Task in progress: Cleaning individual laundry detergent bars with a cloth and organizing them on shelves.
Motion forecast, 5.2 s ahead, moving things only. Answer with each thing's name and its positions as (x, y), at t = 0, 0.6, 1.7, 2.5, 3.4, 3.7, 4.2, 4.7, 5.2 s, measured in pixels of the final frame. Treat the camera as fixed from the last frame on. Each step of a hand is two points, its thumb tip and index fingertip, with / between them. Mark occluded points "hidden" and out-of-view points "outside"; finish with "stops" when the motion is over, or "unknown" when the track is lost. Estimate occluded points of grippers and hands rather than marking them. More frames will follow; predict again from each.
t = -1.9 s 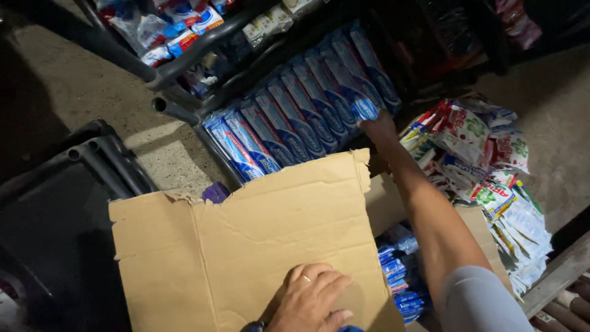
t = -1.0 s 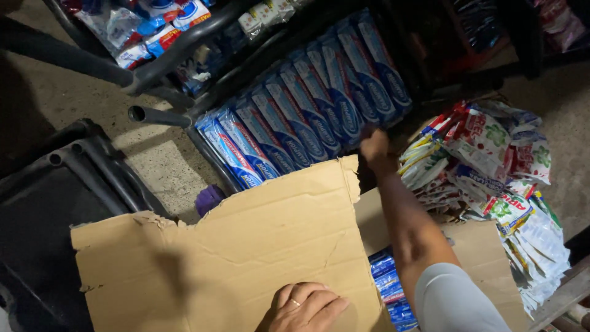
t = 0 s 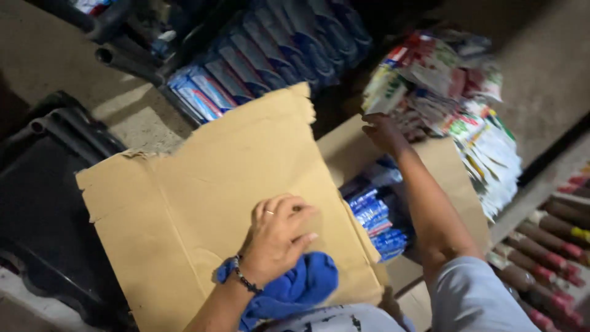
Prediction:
blue Champion detergent bar: hidden (389, 173) (447, 247) (151, 302) (173, 232) (176, 230) (191, 235) (211, 208) (230, 207)
blue cleaning cloth: (286, 288) (286, 288) (286, 288) (286, 288) (281, 235) (285, 222) (225, 190) (205, 274) (211, 266)
left hand: (312, 235)/(315, 206) (317, 259)/(314, 228) (286, 243)/(293, 227) (83, 316)/(165, 271) (135, 225)/(174, 217) (137, 223)/(181, 217) (156, 218)/(191, 225) (197, 204)/(220, 204) (199, 187)/(243, 189)
right hand: (367, 127)/(363, 117) (401, 167)/(412, 148) (454, 252)/(469, 230) outside (278, 284)/(257, 265) (280, 268)/(269, 253) (244, 235)/(203, 223) (195, 331)/(178, 329) (205, 315)/(189, 308)

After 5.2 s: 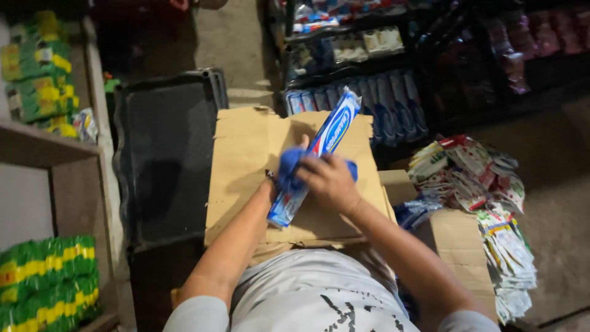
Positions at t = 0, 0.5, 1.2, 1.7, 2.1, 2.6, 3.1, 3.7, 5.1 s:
blue Champion detergent bar: (315, 157) (315, 159) (311, 144) (316, 158) (311, 152) (314, 158) (321, 161) (313, 154) (327, 168)
blue cleaning cloth: (304, 169) (403, 86) (300, 203) (343, 124) (375, 119) (356, 151) (369, 84) (306, 223) (370, 96)
left hand: (310, 131)/(328, 151) (308, 126)/(330, 151) (302, 120)/(319, 137) (313, 142)/(320, 157) (304, 134)/(325, 143) (310, 136)/(331, 139) (318, 143)/(326, 143) (311, 139)/(320, 140) (318, 142)/(334, 153)
right hand: (307, 177)/(298, 170) (399, 90)/(407, 78) (293, 220)/(285, 215) (347, 129)/(334, 123) (371, 136)/(366, 121) (346, 158)/(339, 147) (368, 100)/(369, 82) (309, 243)/(295, 236) (371, 109)/(370, 98)

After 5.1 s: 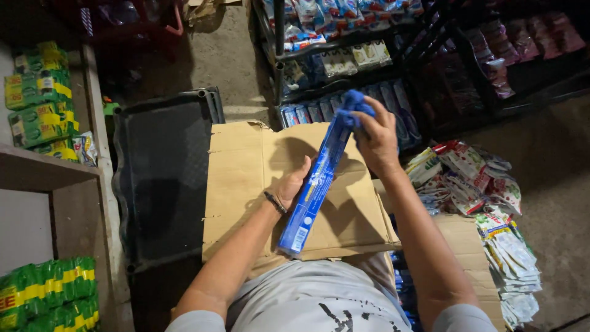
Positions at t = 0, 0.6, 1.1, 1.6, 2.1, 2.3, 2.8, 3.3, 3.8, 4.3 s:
blue Champion detergent bar: (318, 183) (305, 171) (308, 178) (302, 175) (310, 186) (310, 187) (297, 166) (301, 184) (306, 184) (307, 186)
blue cleaning cloth: (352, 111) (287, 236) (318, 161) (364, 109) (334, 107) (338, 111) (287, 237) (324, 138) (362, 108) (332, 123)
left hand: (307, 157)/(324, 167) (294, 148)/(313, 161) (300, 158)/(312, 164) (300, 148)/(315, 161) (313, 159)/(320, 174) (315, 163)/(317, 167) (292, 145)/(298, 160) (308, 164)/(305, 161) (303, 148)/(321, 157) (292, 152)/(315, 154)
right hand: (354, 123)/(352, 113) (285, 256)/(275, 246) (318, 173)/(305, 172) (361, 121)/(356, 110) (338, 121)/(328, 108) (340, 127)/(331, 115) (291, 255)/(275, 244) (329, 150)/(316, 145) (362, 120)/(357, 108) (331, 137)/(321, 130)

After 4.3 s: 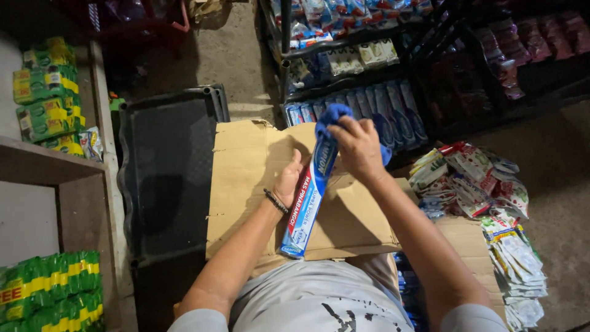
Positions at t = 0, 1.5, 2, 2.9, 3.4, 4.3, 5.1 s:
blue Champion detergent bar: (312, 187) (321, 203) (324, 200) (323, 202) (322, 200) (314, 199) (307, 175)
blue cleaning cloth: (339, 124) (361, 125) (380, 120) (365, 127) (378, 116) (403, 115) (292, 242)
left hand: (297, 153)/(321, 156) (331, 178)/(340, 172) (335, 175)/(342, 172) (325, 165)/(347, 174) (322, 164)/(345, 174) (318, 170)/(321, 178) (303, 157)/(312, 145)
right hand: (338, 139)/(328, 131) (356, 138)/(361, 102) (370, 124)/(385, 111) (353, 138)/(366, 117) (366, 121)/(381, 113) (415, 115)/(419, 111) (307, 255)/(292, 238)

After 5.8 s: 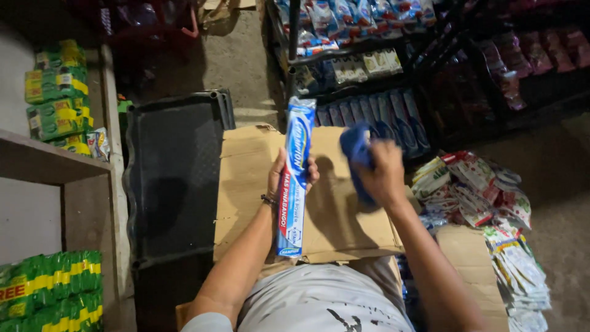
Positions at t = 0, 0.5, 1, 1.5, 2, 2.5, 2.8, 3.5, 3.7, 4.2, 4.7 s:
blue Champion detergent bar: (295, 177) (296, 157) (302, 190) (279, 212) (318, 146) (321, 153) (327, 161) (332, 159) (380, 139) (384, 151) (379, 151)
blue cleaning cloth: (360, 161) (345, 238) stops
left hand: (281, 148)/(309, 146) (275, 129)/(307, 120) (310, 151)/(332, 164) (310, 165)/(336, 207) (269, 135)/(304, 141) (304, 136)/(304, 134) (285, 115)/(286, 120) (285, 118)/(278, 107) (348, 196)/(352, 177) (362, 237)/(366, 221) (353, 239)/(356, 228)
right hand: (353, 166)/(362, 156) (334, 201)/(333, 193) (345, 189)/(353, 157) (343, 209)/(333, 181) (340, 200)/(356, 173) (343, 204)/(362, 177) (347, 206)/(365, 184) (358, 213)/(374, 185) (383, 192)/(402, 170) (380, 178)/(386, 182) (375, 177)/(377, 183)

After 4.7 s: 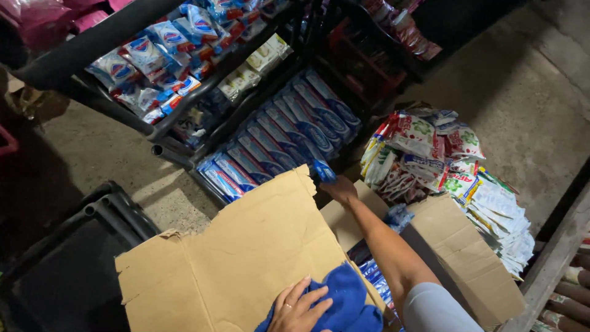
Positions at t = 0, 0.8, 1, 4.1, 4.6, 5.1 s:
blue Champion detergent bar: (311, 155) (311, 146) (303, 139) (300, 144) (305, 143) (297, 143)
left hand: (332, 325)/(329, 301) (324, 313)/(329, 303) (327, 313)/(331, 305) unknown
right hand: (322, 187)/(327, 188) (323, 175)/(332, 175) (314, 166)/(325, 164) (329, 164)/(331, 164) (337, 174)/(339, 173) (318, 185)/(318, 186)

